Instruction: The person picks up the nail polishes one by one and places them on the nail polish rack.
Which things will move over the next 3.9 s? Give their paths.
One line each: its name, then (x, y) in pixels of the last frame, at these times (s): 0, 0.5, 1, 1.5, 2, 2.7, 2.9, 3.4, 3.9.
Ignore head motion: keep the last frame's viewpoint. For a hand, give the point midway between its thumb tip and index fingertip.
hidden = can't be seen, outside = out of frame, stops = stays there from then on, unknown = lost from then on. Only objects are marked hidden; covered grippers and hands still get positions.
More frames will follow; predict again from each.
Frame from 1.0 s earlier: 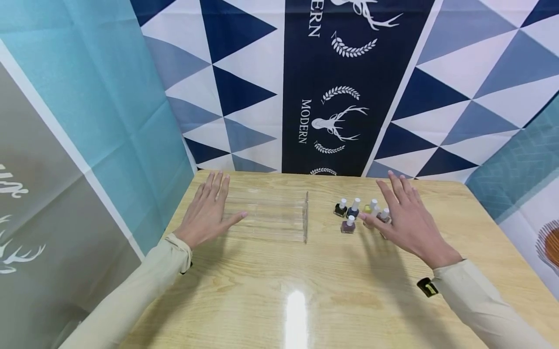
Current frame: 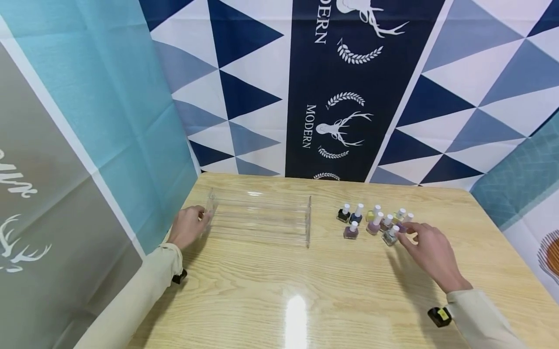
gray nail polish bottle with white cap: (391, 236) (391, 236) (390, 236) (390, 236) (391, 237) (389, 236) (388, 235) (384, 236) (378, 235)
right hand: (409, 231) (406, 231) (403, 229) (402, 230) (404, 230) (402, 229) (401, 228) (398, 229) (391, 229)

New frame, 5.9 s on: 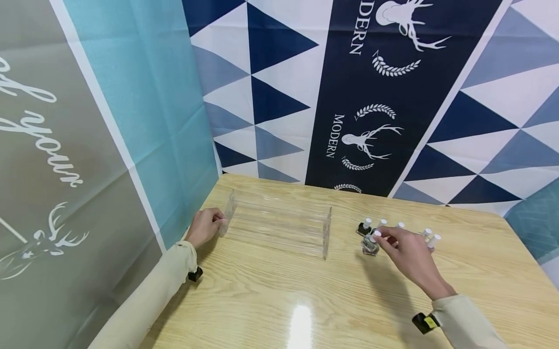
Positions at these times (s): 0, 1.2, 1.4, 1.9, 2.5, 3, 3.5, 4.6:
gray nail polish bottle with white cap: (371, 241) (356, 230) (353, 228) (345, 225) (335, 222) (322, 218) (311, 216) (287, 210)
right hand: (385, 234) (370, 222) (366, 221) (358, 218) (348, 215) (335, 212) (322, 210) (298, 204)

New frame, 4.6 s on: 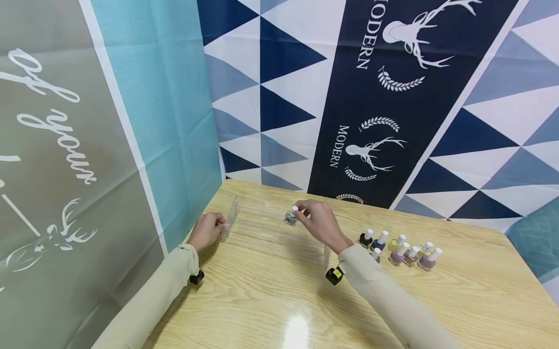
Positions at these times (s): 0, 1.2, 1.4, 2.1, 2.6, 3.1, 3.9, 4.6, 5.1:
gray nail polish bottle with white cap: (291, 216) (271, 208) (269, 207) (262, 202) (256, 200) (251, 197) (246, 201) stops
right hand: (302, 211) (281, 202) (278, 200) (271, 196) (265, 193) (259, 191) (253, 194) (250, 195) (265, 189)

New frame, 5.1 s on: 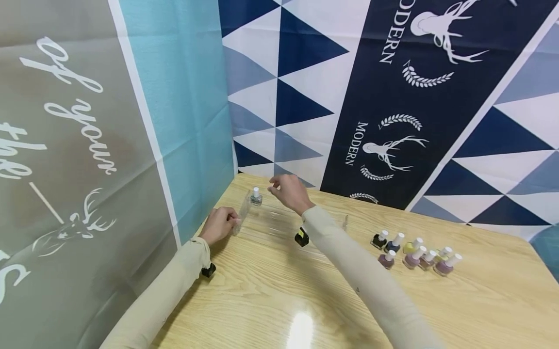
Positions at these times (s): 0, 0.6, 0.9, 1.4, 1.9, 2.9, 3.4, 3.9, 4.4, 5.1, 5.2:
right hand: (278, 186) (301, 191) (316, 197) (344, 208) (374, 220) (407, 247) (404, 254) stops

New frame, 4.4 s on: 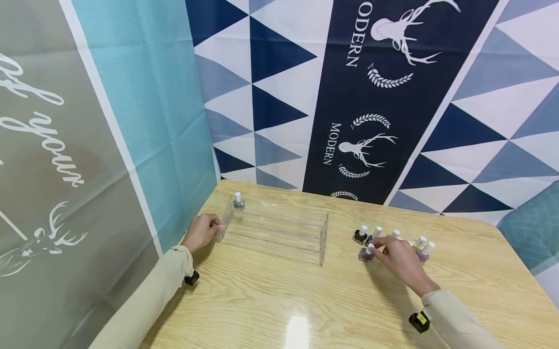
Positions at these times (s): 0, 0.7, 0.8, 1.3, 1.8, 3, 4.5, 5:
dark mauve nail polish bottle with white cap: (367, 253) (368, 252) (368, 253) (371, 253) (371, 248) (367, 243) (360, 234) (353, 230)
right hand: (379, 247) (382, 246) (383, 246) (385, 246) (384, 242) (381, 237) (374, 227) (368, 224)

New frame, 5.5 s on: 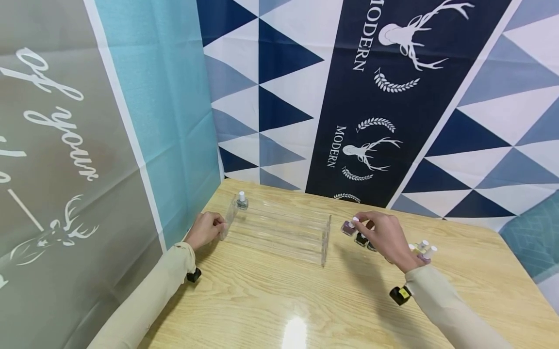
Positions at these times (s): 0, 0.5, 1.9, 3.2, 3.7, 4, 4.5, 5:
dark mauve nail polish bottle with white cap: (349, 227) (343, 224) (328, 218) (310, 214) (304, 213) (302, 211) (293, 208) (285, 205)
right hand: (363, 221) (356, 219) (340, 212) (321, 208) (316, 207) (313, 206) (304, 202) (296, 200)

